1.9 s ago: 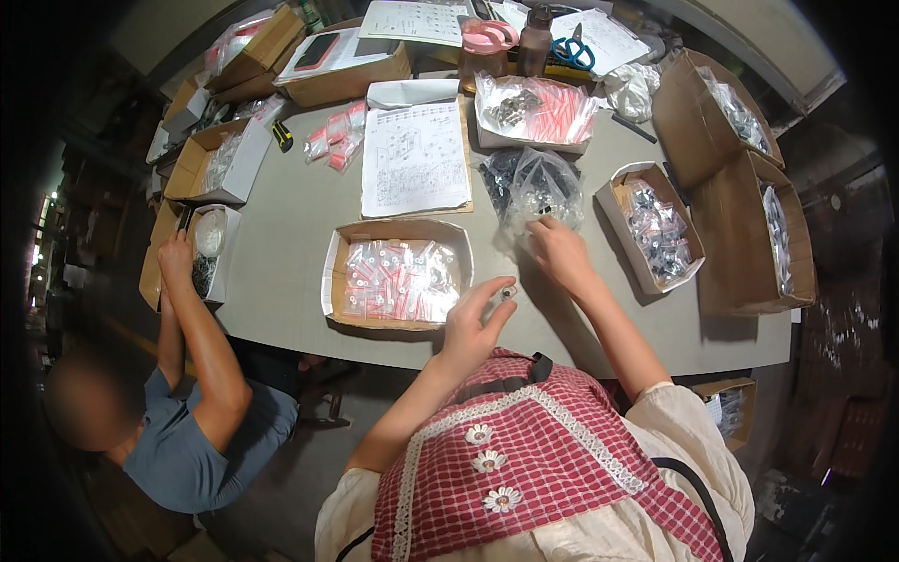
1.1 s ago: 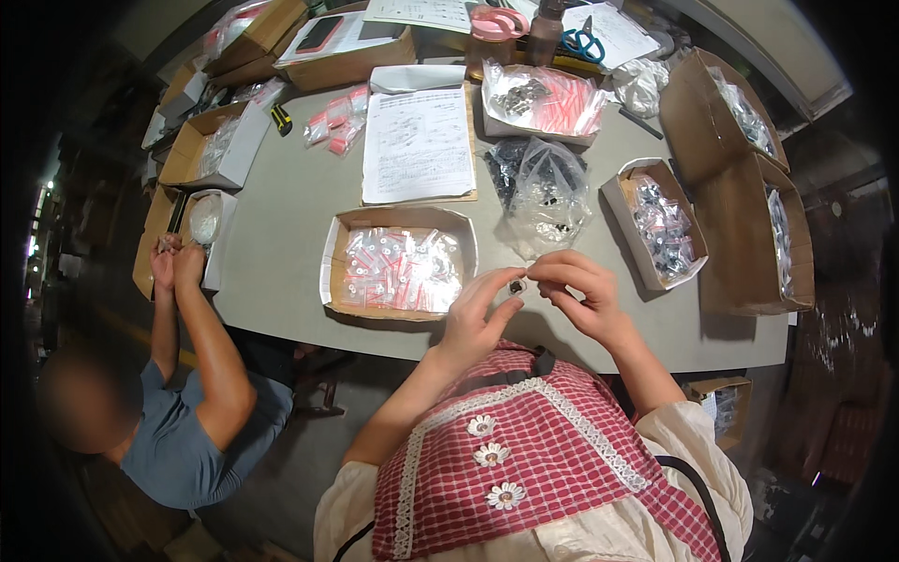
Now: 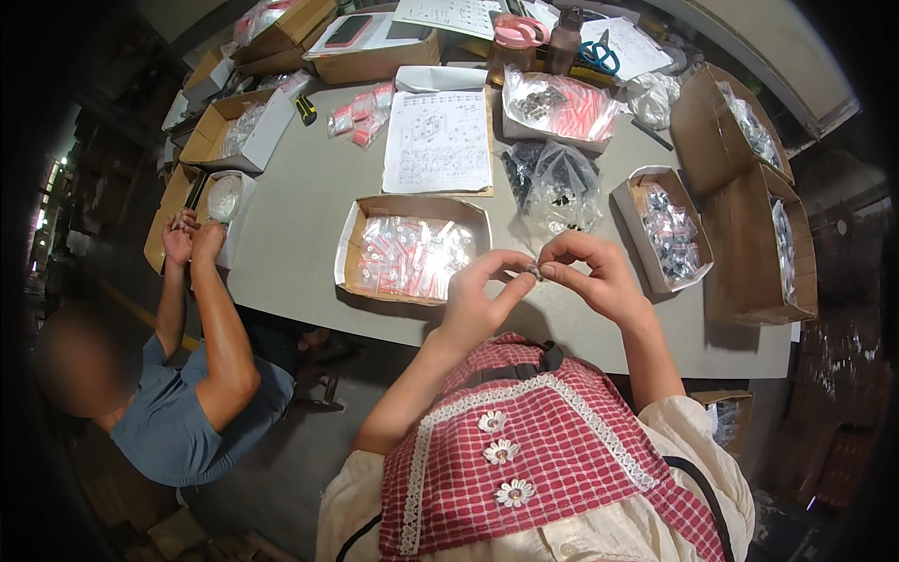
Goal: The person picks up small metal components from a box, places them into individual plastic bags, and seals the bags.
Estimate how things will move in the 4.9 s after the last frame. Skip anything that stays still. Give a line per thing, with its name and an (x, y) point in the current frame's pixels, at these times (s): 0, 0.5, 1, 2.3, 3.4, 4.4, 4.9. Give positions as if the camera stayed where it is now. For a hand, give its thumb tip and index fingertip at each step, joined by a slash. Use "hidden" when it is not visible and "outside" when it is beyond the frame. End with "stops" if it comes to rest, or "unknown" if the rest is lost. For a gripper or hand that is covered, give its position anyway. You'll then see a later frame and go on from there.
small clear zip bag: (537, 273) (533, 278) (525, 283) (526, 301) hidden hidden hidden
small clear zip bag: hidden hidden hidden hidden hidden (470, 248) (506, 281)
left hand: (524, 277)/(527, 267) (522, 276)/(520, 272) (516, 273)/(515, 271) (520, 283)/(517, 286) (454, 262)/(439, 253) (471, 236)/(476, 238) (506, 265)/(505, 266)
right hand: (548, 271)/(545, 262) (543, 280)/(538, 252) (544, 290)/(543, 270) (537, 295)/(529, 296) (552, 280)/(545, 272) (508, 269)/(504, 258) (520, 272)/(518, 272)

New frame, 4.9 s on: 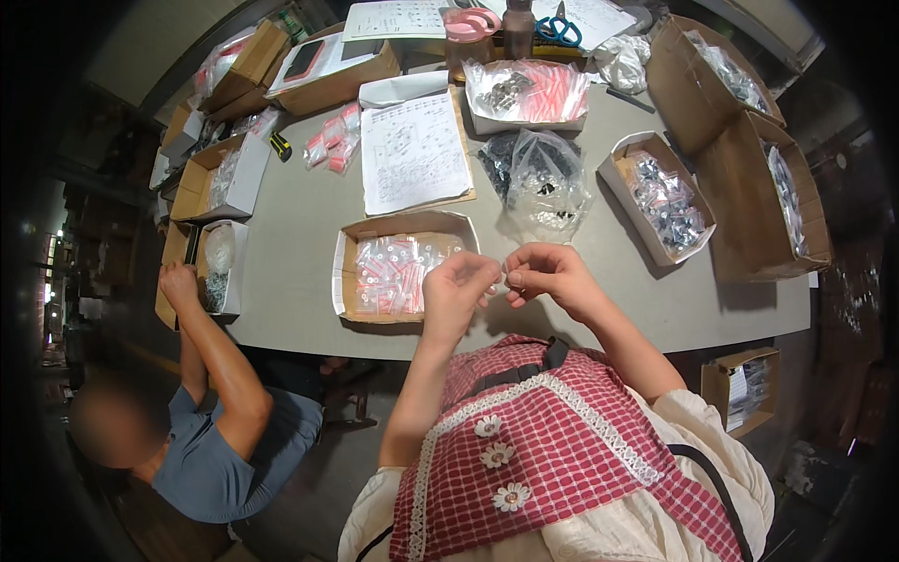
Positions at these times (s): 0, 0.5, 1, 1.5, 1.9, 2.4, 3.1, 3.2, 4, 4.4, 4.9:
small clear zip bag: (499, 284) (512, 290) (526, 305) (521, 288) (513, 281) (510, 289) (514, 289) (513, 288) (523, 298) (526, 287) (531, 286)
small black metal components: hidden hidden hidden hidden hidden (562, 219) (573, 225) (573, 224) (556, 220) (557, 255) (545, 273)
left hand: (495, 268)/(496, 268) (499, 272)/(496, 271) (521, 304)/(516, 310) (522, 301)/(523, 265) (519, 293)/(512, 271) (525, 292)/(511, 271) (529, 293)/(515, 272) (529, 292)/(515, 271) (543, 303)/(532, 281) (543, 297)/(534, 274) (546, 300)/(537, 270)
right hand: (510, 272)/(509, 273) (513, 289)/(531, 294) (529, 302)/(535, 308) (528, 283)/(527, 258) (537, 264)/(530, 240) (582, 243)/(568, 222) (579, 239)/(568, 217) (581, 238)/(571, 216) (562, 240)/(556, 232) (562, 252)/(557, 245) (549, 277)/(539, 259)

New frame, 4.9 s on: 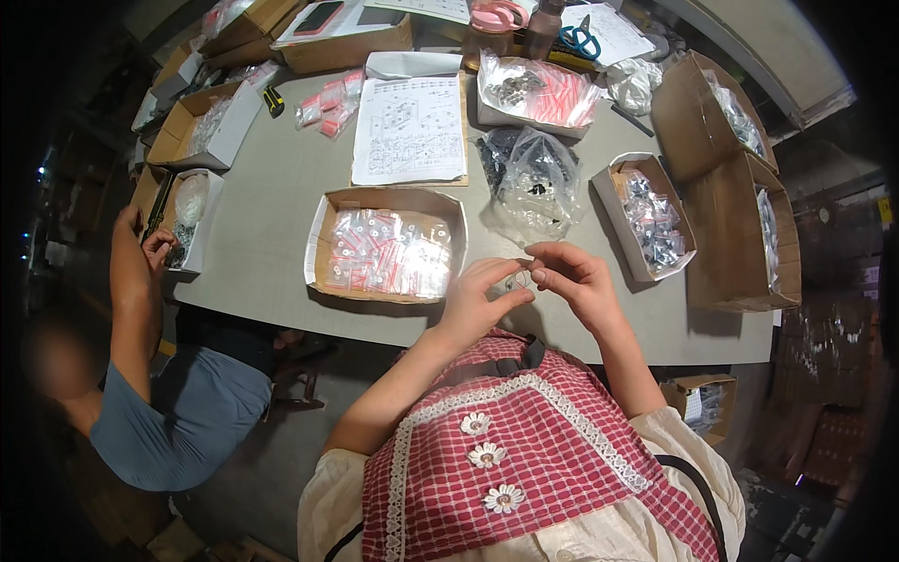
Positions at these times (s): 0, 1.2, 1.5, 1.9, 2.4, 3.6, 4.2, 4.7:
small clear zip bag: (515, 281) (509, 281) (533, 257) (506, 305) (507, 293) hidden hidden hidden
small clear zip bag: hidden hidden hidden hidden hidden (464, 271) (492, 275) (506, 274)
small black metal components: (532, 270) (509, 281) (532, 261) (503, 314) (504, 302) hidden hidden hidden
left hand: (529, 297)/(523, 266) (527, 293)/(524, 261) (499, 271)/(505, 264) (503, 280)/(503, 290) (500, 270)/(498, 280) (468, 257)/(470, 250) (496, 270)/(483, 277) (494, 278)/(487, 273)
right hand: (536, 274)/(529, 255) (537, 276)/(525, 264) (542, 259)/(543, 254) (518, 284)/(515, 278) (531, 278)/(530, 286) (476, 263)/(477, 259) (493, 283)/(510, 288) (514, 272)/(520, 268)

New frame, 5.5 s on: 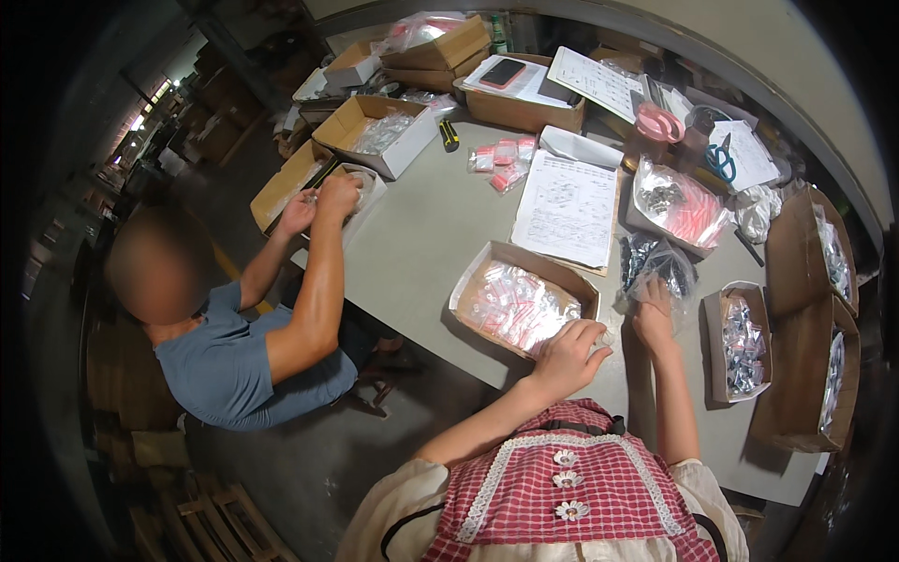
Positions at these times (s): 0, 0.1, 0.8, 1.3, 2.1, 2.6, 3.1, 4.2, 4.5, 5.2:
small clear zip bag: (604, 340) (602, 345) (608, 368) (617, 363) (618, 358) (617, 360) (616, 365) (607, 361) (638, 353) (603, 384)
small black metal components: hidden hidden (647, 353) (635, 364) (639, 371) (630, 368) (620, 364) (607, 361) (636, 357) (603, 388)
left hand: (607, 350)/(603, 332) (604, 351)/(600, 335) (615, 376)/(614, 357) (620, 375)/(620, 352) (614, 368)/(623, 343) (613, 370)/(622, 348) (615, 374)/(622, 352) (612, 369)/(619, 348) (608, 365)/(613, 345) (604, 367)/(603, 371)
right hand: (647, 313)/(645, 281) (647, 321)/(640, 296) (670, 344)/(657, 338) (642, 368)/(638, 342) (645, 374)/(647, 362) (630, 379)/(633, 373) (639, 376)/(635, 356) (623, 365)/(626, 354) (651, 349)/(650, 345) (612, 367)/(610, 372)

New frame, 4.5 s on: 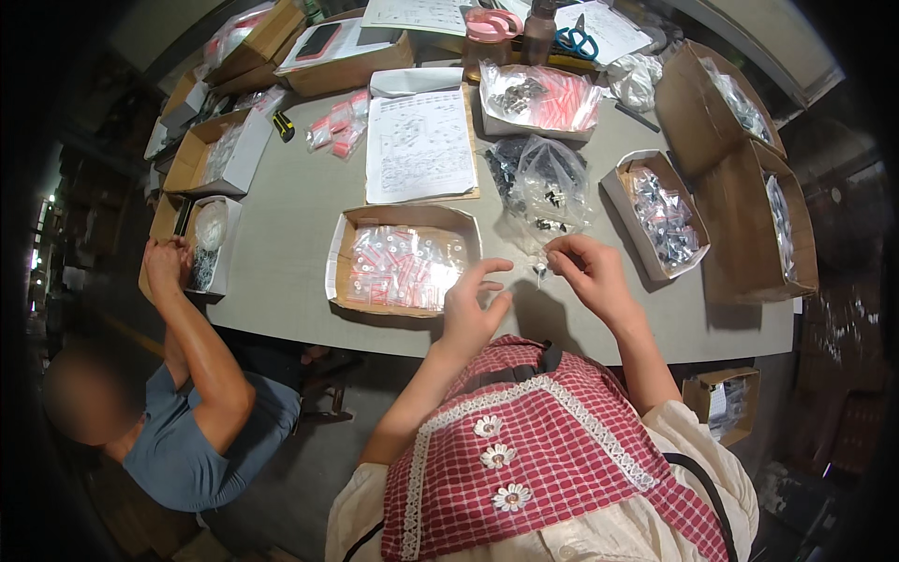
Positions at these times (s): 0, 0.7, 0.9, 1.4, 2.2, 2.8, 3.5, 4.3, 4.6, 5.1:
small clear zip bag: (541, 266) (514, 312) (514, 316) (520, 313) hidden hidden hidden hidden hidden hidden
small clear zip bag: hidden hidden hidden hidden hidden (469, 268) (494, 272) (526, 313) (531, 295) (511, 283)
small black metal components: (541, 270) (516, 316) (513, 320) (521, 317) hidden hidden hidden hidden hidden hidden
left hand: (511, 291)/(509, 268) (508, 294)/(508, 299) (507, 296)/(507, 299) (513, 294)/(514, 298) (459, 253)/(447, 228) (463, 251)/(474, 253) (484, 266)/(488, 264) (522, 299)/(519, 310) (525, 301)/(514, 304) (511, 296)/(510, 271)
right hand: (553, 256)/(552, 252) (516, 291)/(518, 297) (517, 297)/(517, 305) (527, 297)/(522, 303) (613, 249)/(610, 231) (504, 267)/(495, 254) (504, 274)/(509, 270) (526, 310)/(543, 315) (532, 292)/(546, 294) (527, 273)/(535, 285)

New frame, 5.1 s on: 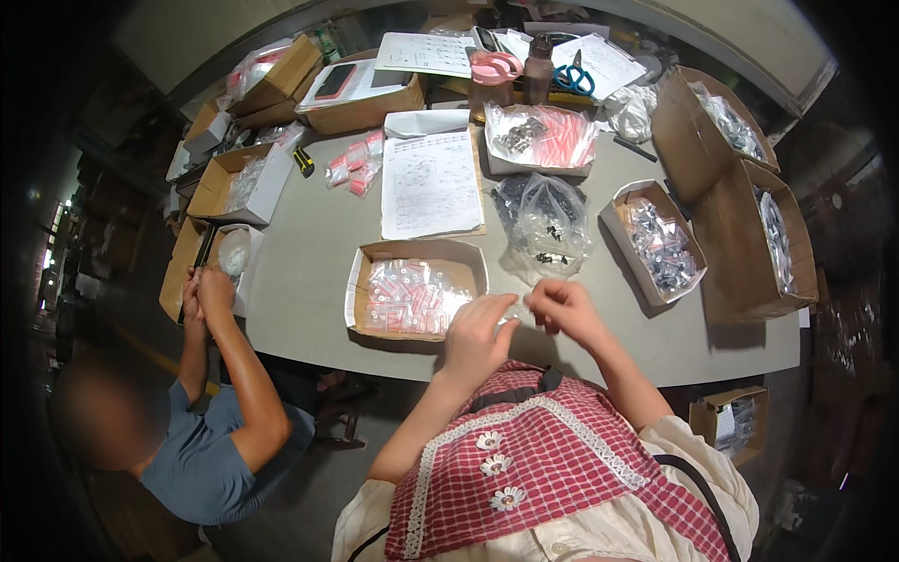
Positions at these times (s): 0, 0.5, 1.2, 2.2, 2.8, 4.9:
small clear zip bag: (514, 312) (504, 317) (529, 316) (526, 315) (522, 314) (528, 340)
small black metal component: hidden hidden (548, 309) (525, 316) (522, 314) (528, 346)
left hand: (514, 324)/(513, 300) (513, 323)/(507, 300) (534, 329)/(532, 304) (530, 328)/(529, 303) (527, 326)/(524, 300) (525, 317)/(523, 324)
right hand: (529, 303)/(537, 313) (555, 274)/(557, 268) (558, 300)/(553, 297) (573, 269)/(572, 265) (556, 287)/(554, 280) (536, 322)/(537, 334)

